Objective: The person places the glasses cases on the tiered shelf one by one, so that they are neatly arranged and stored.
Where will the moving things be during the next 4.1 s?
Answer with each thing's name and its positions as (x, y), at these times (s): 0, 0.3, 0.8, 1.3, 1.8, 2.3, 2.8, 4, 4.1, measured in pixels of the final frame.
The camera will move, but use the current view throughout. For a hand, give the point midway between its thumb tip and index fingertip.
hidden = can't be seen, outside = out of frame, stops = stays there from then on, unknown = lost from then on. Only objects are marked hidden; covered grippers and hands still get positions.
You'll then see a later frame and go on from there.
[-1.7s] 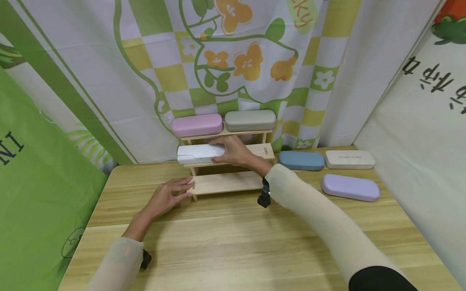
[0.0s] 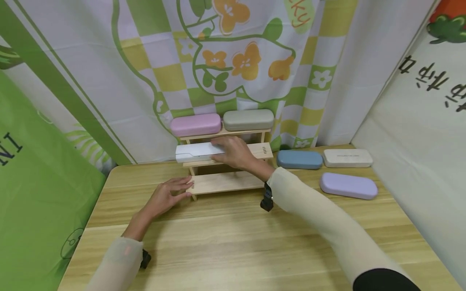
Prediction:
right hand: (215, 150) (219, 151) (231, 158) (249, 158) (268, 160) (282, 158) (294, 157) (302, 158) (302, 158)

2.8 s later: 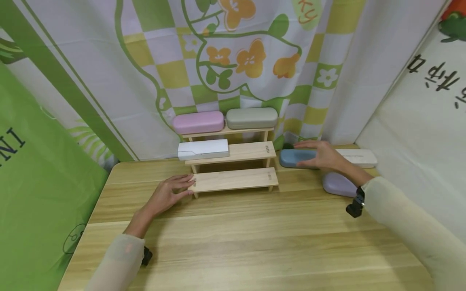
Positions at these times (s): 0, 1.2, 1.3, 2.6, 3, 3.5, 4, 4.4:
blue glasses case: (302, 158) (301, 158) (301, 158) (304, 157) (305, 154) (307, 150) (302, 149) (292, 149)
right hand: (298, 156) (306, 158) (306, 158) (309, 157) (309, 154) (312, 150) (309, 149) (299, 149)

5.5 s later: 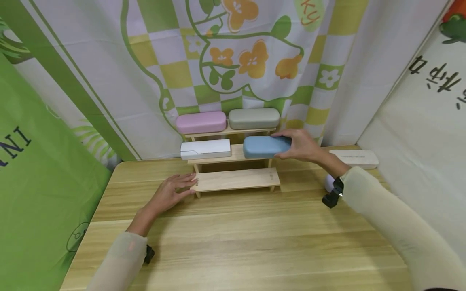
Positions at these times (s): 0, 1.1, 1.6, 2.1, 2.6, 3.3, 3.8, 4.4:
blue glasses case: (269, 147) (260, 147) stops
right hand: (276, 147) (266, 147) (272, 148) (271, 147) (270, 147) (280, 148) (292, 152) (310, 160)

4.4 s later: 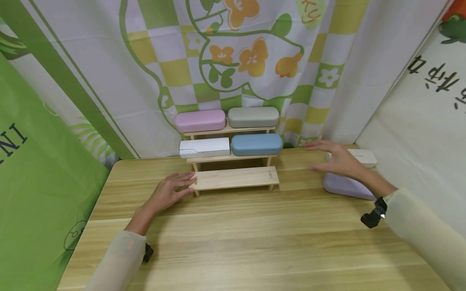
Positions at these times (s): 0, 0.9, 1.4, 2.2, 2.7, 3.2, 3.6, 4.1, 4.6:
lavender glasses case: (352, 186) (352, 186) (352, 186) (351, 185) (351, 185) (351, 185) (350, 185) (345, 184) (336, 183)
right hand: (309, 159) (338, 170) (351, 177) (360, 184) (359, 186) (357, 186) (357, 186) (352, 186) (344, 183)

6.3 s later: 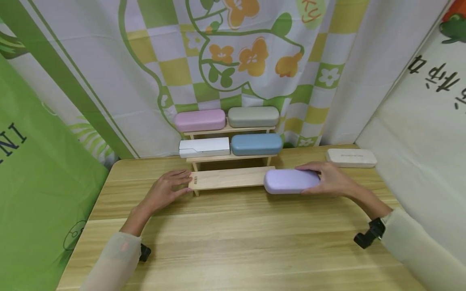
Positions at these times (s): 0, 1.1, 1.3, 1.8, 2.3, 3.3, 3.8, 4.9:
lavender glasses case: (293, 181) (264, 181) (258, 181) (244, 179) (231, 178) (215, 178) (212, 177) (208, 176)
right hand: (300, 181) (273, 181) (267, 180) (254, 178) (241, 177) (224, 176) (222, 177) (219, 176)

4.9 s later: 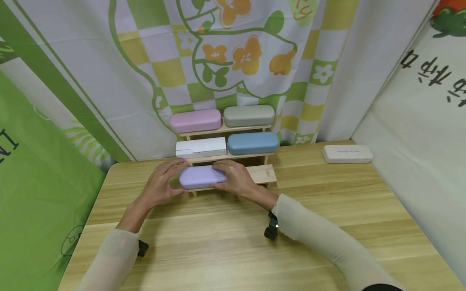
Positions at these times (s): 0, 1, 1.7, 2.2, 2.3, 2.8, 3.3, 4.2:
right hand: (216, 176) (228, 176) (248, 173) (265, 172) (267, 172) (286, 168) (303, 166) (331, 155)

